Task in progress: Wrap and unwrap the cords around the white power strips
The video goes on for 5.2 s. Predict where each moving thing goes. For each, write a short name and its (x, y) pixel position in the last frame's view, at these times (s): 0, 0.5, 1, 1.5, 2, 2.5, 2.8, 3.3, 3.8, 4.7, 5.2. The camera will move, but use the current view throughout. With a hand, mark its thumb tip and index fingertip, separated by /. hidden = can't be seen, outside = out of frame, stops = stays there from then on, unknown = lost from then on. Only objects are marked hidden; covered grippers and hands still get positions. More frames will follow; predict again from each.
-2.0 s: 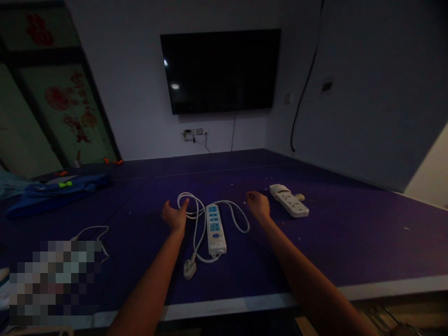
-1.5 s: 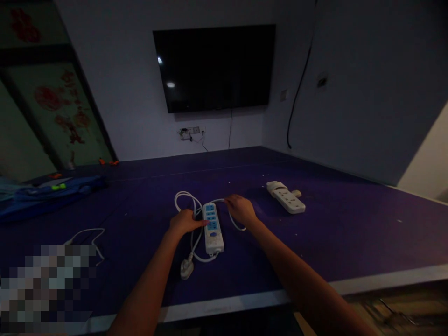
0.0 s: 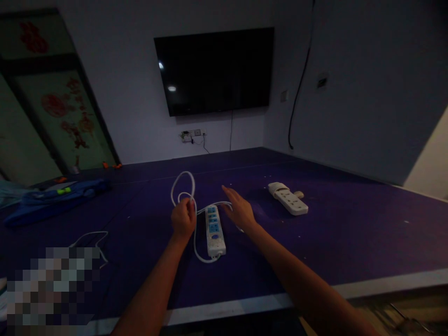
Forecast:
white power strip with blue sockets and cord: (214, 231) (215, 232) (214, 231) (213, 231) (212, 231) (212, 233) (214, 237) (213, 239) (214, 238) (206, 198) (208, 201)
left hand: (192, 203)/(190, 200) (214, 212)/(211, 207) (197, 213)/(192, 206) (200, 216)/(199, 216) (203, 211)/(207, 210) (213, 219)/(218, 219) (216, 225)/(223, 228) (223, 225)/(223, 223) (226, 233)/(217, 212) (207, 211)/(199, 196) (217, 216)/(197, 193)
right hand: (224, 205)/(221, 190) (239, 197)/(234, 196) (256, 192)/(253, 195) (251, 192)/(250, 196) (254, 195)/(258, 185) (235, 197)/(228, 185) (229, 201)/(221, 191) (245, 191)/(239, 185) (258, 195)/(260, 189) (210, 221)/(209, 204) (217, 216)/(211, 202)

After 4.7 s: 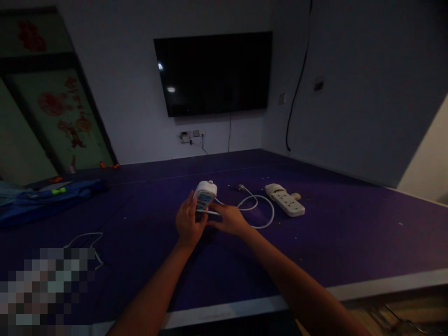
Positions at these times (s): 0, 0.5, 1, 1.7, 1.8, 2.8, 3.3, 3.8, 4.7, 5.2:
white power strip with blue sockets and cord: (204, 199) (206, 202) (203, 206) (171, 199) (174, 197) (220, 196) (220, 217) stops
left hand: (204, 212)/(196, 197) (214, 218)/(194, 194) (198, 202)/(194, 202) (166, 205)/(169, 202) (169, 203)/(172, 201) (191, 201)/(201, 202) (223, 216)/(220, 209) stops
right hand: (207, 223)/(206, 205) (214, 217)/(209, 203) (218, 206)/(214, 192) (214, 222)/(213, 210) (215, 212)/(214, 209) (234, 189)/(232, 184) (220, 197)/(219, 190) (220, 197)/(222, 190) stops

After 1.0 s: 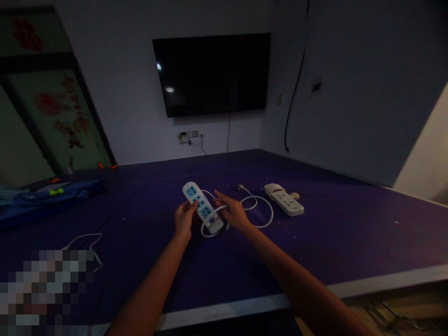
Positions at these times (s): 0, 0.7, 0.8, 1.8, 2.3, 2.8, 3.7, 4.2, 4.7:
white power strip with blue sockets and cord: (202, 206) (170, 200) (173, 197) (220, 196) (220, 218) stops
left hand: (198, 202)/(194, 202) (166, 205)/(169, 202) (169, 203)/(171, 201) (191, 201)/(200, 202) (223, 216)/(219, 210) (223, 217)/(220, 209) stops
right hand: (218, 206)/(213, 193) (214, 222)/(212, 210) (215, 212)/(213, 209) (233, 189)/(231, 184) (220, 197)/(218, 190) (220, 197)/(221, 190) stops

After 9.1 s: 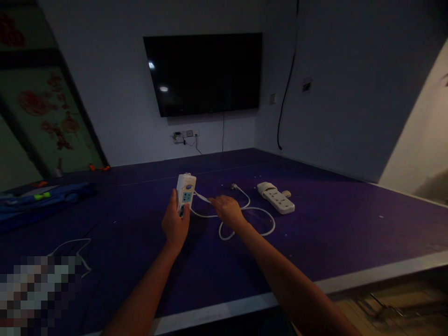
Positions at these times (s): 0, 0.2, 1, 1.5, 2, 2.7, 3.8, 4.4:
white power strip with blue sockets and cord: (184, 199) (188, 204) (197, 218) (203, 224) (200, 211) (171, 207) (201, 224) (210, 219)
left hand: (187, 205)/(175, 191) (192, 208)/(183, 193) (207, 227)/(203, 205) (218, 237)/(210, 214) (212, 217)/(200, 204) (184, 204)/(169, 205) (216, 239)/(207, 214) (223, 235)/(209, 210)
right hand: (214, 205)/(208, 202) (210, 210)/(204, 208) (213, 202)/(218, 200) (214, 209)/(216, 206) (216, 204)/(217, 209) (208, 213)/(208, 213) (215, 198)/(215, 200) (215, 201)/(217, 208)

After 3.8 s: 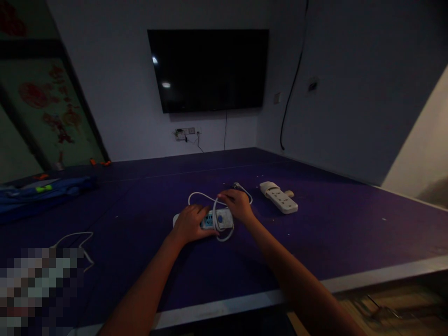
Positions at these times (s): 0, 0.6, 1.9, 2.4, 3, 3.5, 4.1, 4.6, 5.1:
white power strip with blue sockets and cord: (204, 221) (213, 216) (189, 208) (191, 211) (174, 204) (182, 208) (212, 230) (216, 230) (196, 205)
left hand: (219, 237)/(210, 212) (226, 233)/(212, 207) (201, 209)/(187, 197) (207, 217)/(192, 201) (184, 201)/(172, 199) (195, 211)/(184, 198) (224, 249)/(221, 218) (229, 251)/(222, 221) (207, 210)/(188, 191)
right hand: (219, 196)/(218, 198) (218, 199)/(220, 206) (209, 210)/(209, 206) (209, 213)/(206, 209) (207, 217)/(205, 212) (229, 192)/(232, 194) (232, 189)/(236, 194) (230, 192)/(234, 197) (214, 204)/(219, 213)

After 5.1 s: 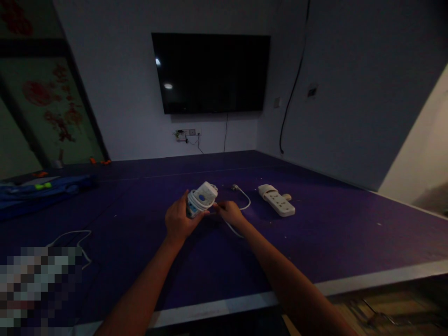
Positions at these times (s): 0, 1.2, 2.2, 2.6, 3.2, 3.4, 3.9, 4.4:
white power strip with blue sockets and cord: (195, 205) (190, 209) (173, 204) (189, 216) (211, 236) (211, 236) (219, 244) (220, 237)
left hand: (206, 211)/(187, 192) (206, 222)/(188, 194) (185, 204)/(171, 202) (202, 223)/(192, 206) (221, 255)/(218, 233) (220, 255)/(219, 232) (229, 265)/(224, 243) (231, 260)/(228, 223)
right hand: (212, 205)/(217, 214) (205, 219)/(208, 217) (227, 197)/(215, 199) (235, 184)/(232, 193) (231, 187)/(228, 192) (232, 186)/(229, 191) (229, 187)/(227, 193) (229, 190)/(228, 199)

